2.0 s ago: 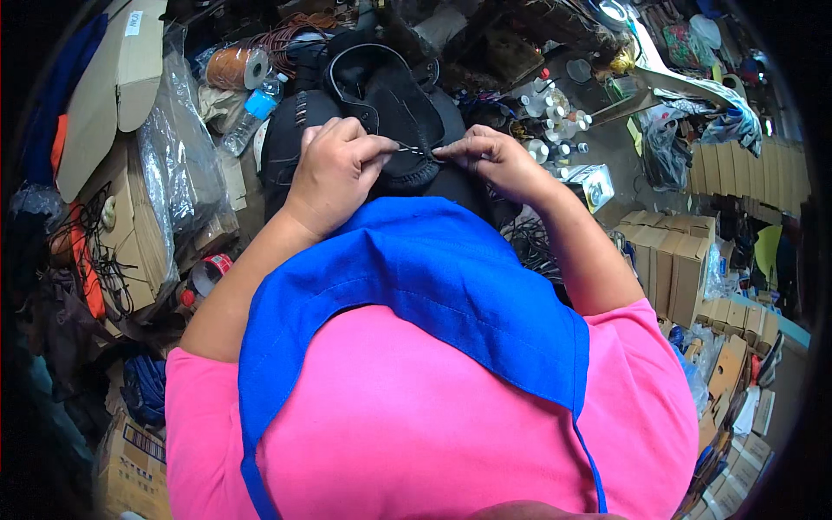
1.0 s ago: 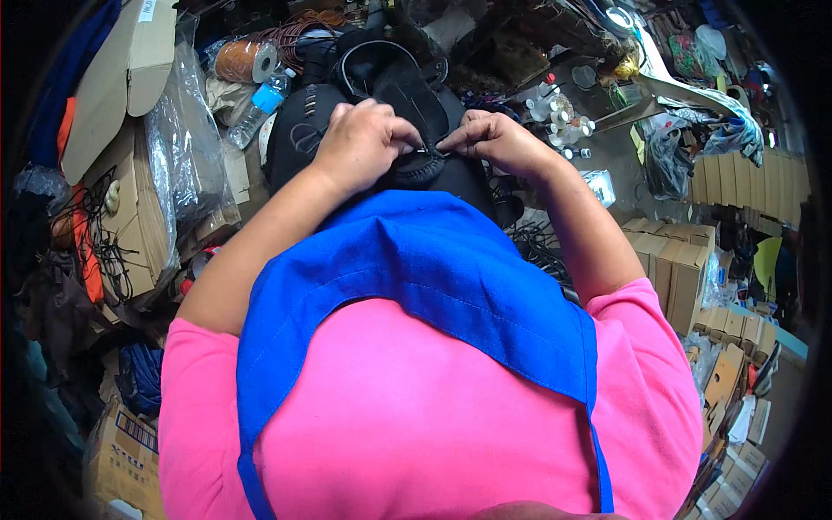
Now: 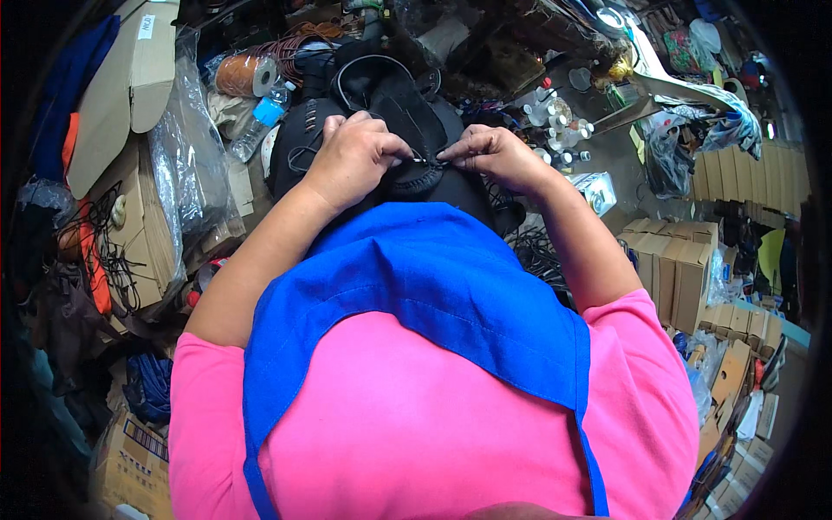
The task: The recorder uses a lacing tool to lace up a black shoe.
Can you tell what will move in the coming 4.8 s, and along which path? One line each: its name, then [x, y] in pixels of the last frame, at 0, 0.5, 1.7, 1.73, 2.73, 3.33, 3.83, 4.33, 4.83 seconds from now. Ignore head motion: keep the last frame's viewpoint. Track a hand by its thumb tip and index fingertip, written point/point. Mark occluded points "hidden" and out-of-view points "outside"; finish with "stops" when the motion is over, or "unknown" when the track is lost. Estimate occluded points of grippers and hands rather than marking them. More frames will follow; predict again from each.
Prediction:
metal lacing needle: [434, 162] [430, 161] [454, 153] [455, 154] [468, 130] hidden hidden hidden hidden
thin black lace: [422, 148] [419, 148] [441, 166] [442, 166] [453, 160] [419, 155] [460, 155] [374, 157] [363, 143]
left hand: [391, 161]/[404, 155] [390, 174]/[398, 161] [399, 159]/[405, 153] [398, 159]/[405, 153] [435, 175]/[407, 165] [368, 163]/[377, 161] [415, 152]/[412, 151] [206, 134]/[237, 140] [149, 147]/[170, 143]
right hand: [459, 168]/[440, 155] [451, 171]/[438, 156] [470, 181]/[476, 176] [476, 182]/[481, 178] [480, 129]/[481, 117] [469, 156]/[452, 152] [525, 66]/[502, 75] [484, 178]/[479, 168] [493, 170]/[492, 164]

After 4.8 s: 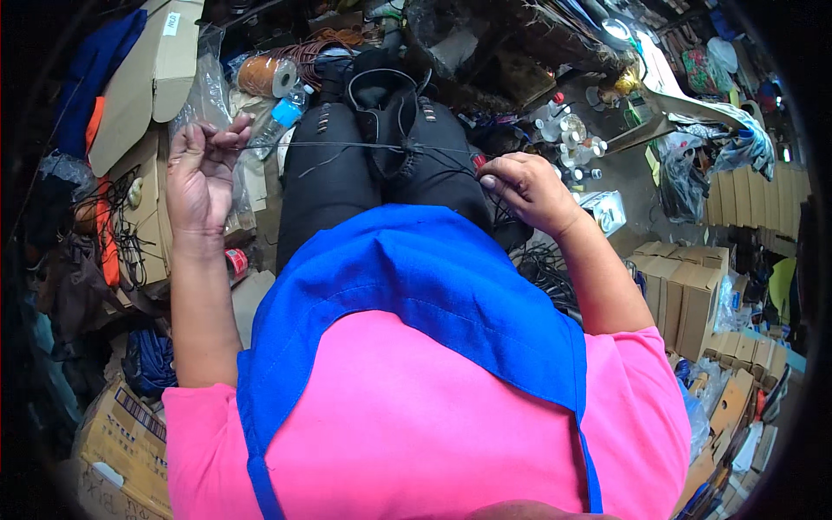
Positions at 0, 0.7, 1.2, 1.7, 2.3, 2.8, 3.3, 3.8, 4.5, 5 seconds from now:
metal lacing needle: hidden hidden [462, 152] [439, 164] [433, 167] hidden hidden hidden hidden hidden
thin black lace: [364, 146] [372, 165] [446, 167] [438, 169] [431, 170] [430, 168] [428, 167] [426, 162] [409, 153] [378, 153]
left hand: [167, 135]/[186, 133] [110, 214]/[104, 213] [411, 160]/[428, 136] [422, 164]/[427, 156] [418, 167]/[433, 161] [413, 167]/[431, 163] [412, 159]/[421, 136] [273, 125]/[277, 122] [239, 148]/[240, 124] [363, 103]/[326, 98]
right hand: [494, 180]/[494, 174] [620, 219]/[622, 215] [475, 162]/[466, 147] [450, 169]/[447, 158] [451, 180]/[444, 168] [450, 162]/[445, 163] [445, 172]/[439, 163] [643, 174]/[624, 144] [605, 210]/[596, 200] [415, 150]/[421, 117]

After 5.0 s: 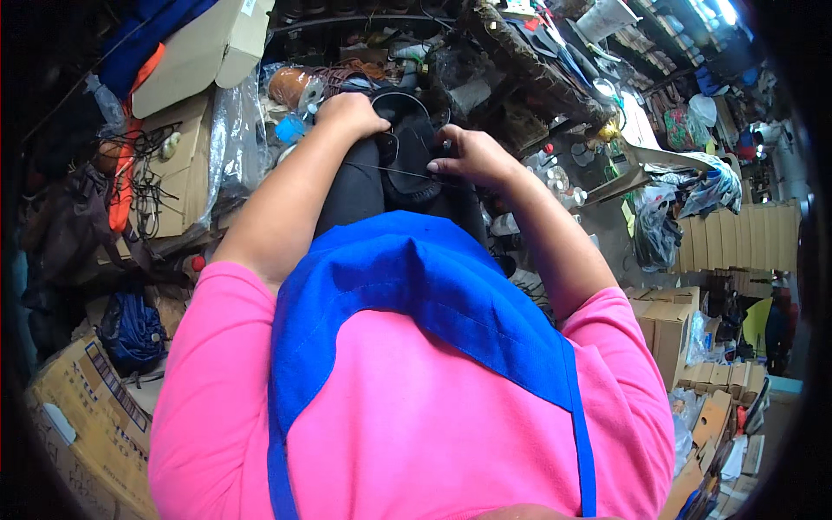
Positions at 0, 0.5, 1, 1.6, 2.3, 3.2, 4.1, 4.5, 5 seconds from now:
black leather shoe: [408, 143] [397, 126] [415, 135] stops
thin black lace: [397, 170] [381, 164] [397, 168] [431, 164] [448, 177] [438, 170] stops
left hand: [390, 125]/[356, 117] [353, 112]/[339, 107] [376, 127]/[360, 113] [425, 149]/[431, 138] [440, 165]/[430, 150] [433, 161]/[438, 160] [428, 163]/[440, 164] [425, 167]/[440, 164] [422, 172]/[435, 167]
right hand: [432, 169]/[438, 145] [426, 166]/[438, 175] [439, 161]/[447, 164] [444, 163]/[462, 159] [461, 190]/[479, 194] [474, 177]/[462, 165] [470, 177]/[454, 165] [465, 177]/[449, 170] [451, 181]/[441, 173]

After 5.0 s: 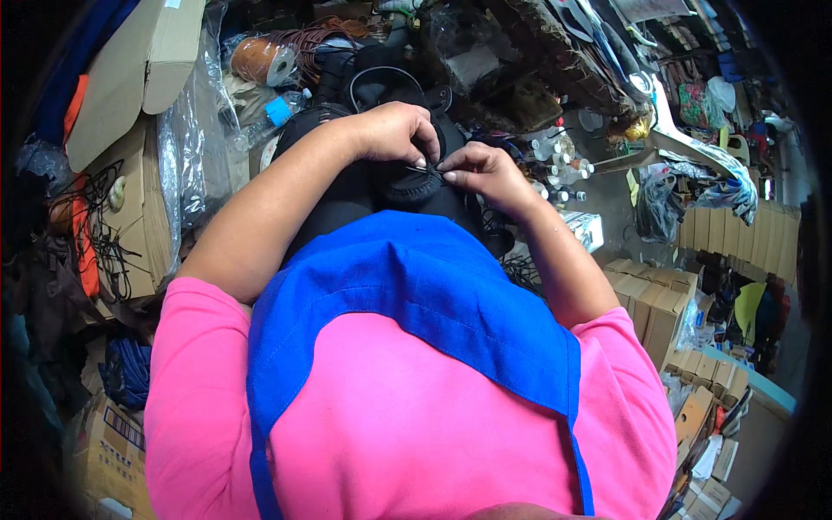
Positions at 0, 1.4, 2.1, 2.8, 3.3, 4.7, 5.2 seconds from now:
thin black lace: [429, 172] [426, 156] stops
left hand: [416, 171]/[432, 164] [391, 173]/[408, 168] [392, 175]/[410, 169] [385, 171]/[401, 164] [394, 182]/[405, 177] [392, 185]/[398, 177] [375, 172]/[387, 165]

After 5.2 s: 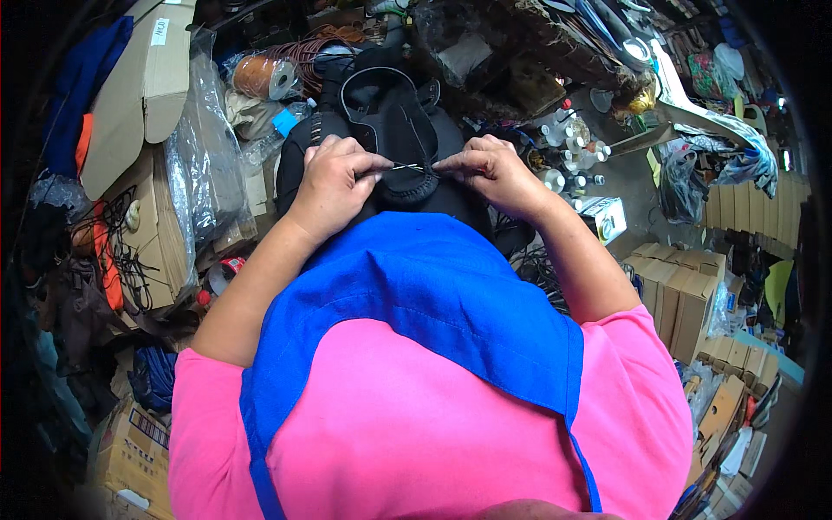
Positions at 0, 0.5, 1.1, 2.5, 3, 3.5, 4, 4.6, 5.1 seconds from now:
black leather shoe: [394, 133] [391, 135] [393, 137] [401, 207] [407, 211] [388, 212] [397, 223] [368, 192] [391, 181]
metal lacing needle: [430, 169] [432, 171] [429, 169] [429, 184] [428, 189] [419, 186] [421, 181] [416, 178] [440, 169]
metal lacing needle: [402, 166] [411, 170] [415, 170] [400, 184] [399, 187] [397, 183] [394, 189] [395, 180] [401, 177]
thin black lace: [420, 152] [421, 153] [421, 153] [412, 168] [411, 170] [403, 167] [405, 164] [404, 163] [417, 163]
left hand: [372, 174]/[383, 166] [381, 177]/[396, 170] [387, 172]/[403, 167] [388, 189]/[391, 175] [390, 193]/[386, 184] [392, 177]/[379, 185] [373, 190]/[370, 185] [394, 191]/[391, 177] [384, 185]/[378, 176]
right hand: [462, 178]/[440, 168] [463, 170]/[438, 165] [454, 174]/[434, 166] [444, 189]/[426, 173] [439, 200]/[424, 181] [437, 196]/[419, 177] [438, 195]/[420, 174] [427, 190]/[416, 175] [451, 174]/[458, 172]

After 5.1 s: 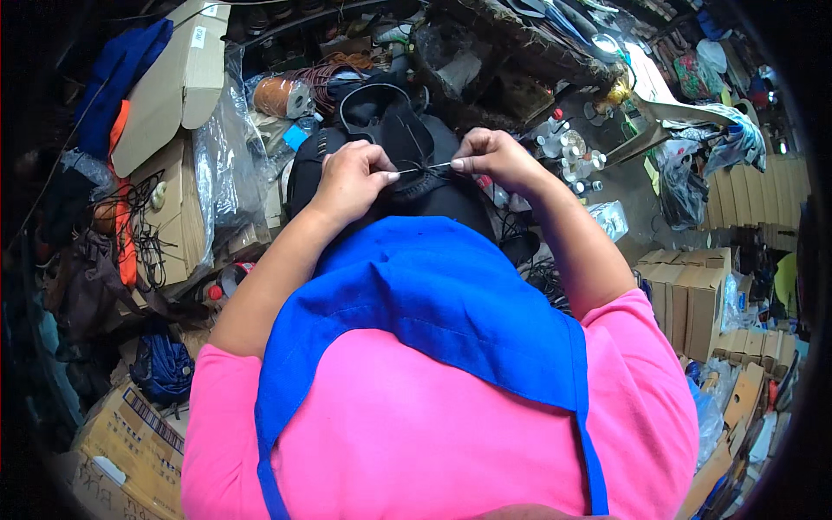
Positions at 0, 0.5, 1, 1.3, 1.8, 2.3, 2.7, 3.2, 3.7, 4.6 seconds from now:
black leather shoe: [395, 135] [400, 117] [395, 114] [397, 114] [398, 113] [392, 109] [392, 109] [392, 109] [397, 123] [397, 119]
metal lacing needle: [442, 164] [455, 158] [467, 139] [473, 143] [482, 150] [491, 157] [478, 155] [460, 153] [440, 150] [431, 165]
metal lacing needle: [407, 172] hidden hidden hidden hidden [358, 177] hidden hidden hidden hidden
thin black lace: [421, 159] [444, 176] [446, 168] [424, 159] [446, 161] [427, 171] [452, 157] [385, 167] [435, 163] [429, 169]
left hand: [392, 178]/[387, 171] [410, 169]/[410, 165] [404, 171]/[404, 170] [402, 174]/[405, 171] [397, 175]/[402, 174] [329, 185]/[338, 181] [432, 152]/[433, 170] [43, 251]/[42, 242] [415, 159]/[422, 136] [407, 174]/[429, 165]
right hand: [452, 168]/[458, 167] [469, 192]/[470, 184] [480, 136]/[481, 126] [456, 168]/[452, 163] [474, 148]/[472, 136] [511, 159]/[504, 156] [496, 68]/[482, 93] [612, 204]/[618, 200] [454, 152]/[446, 143] [453, 174]/[439, 170]

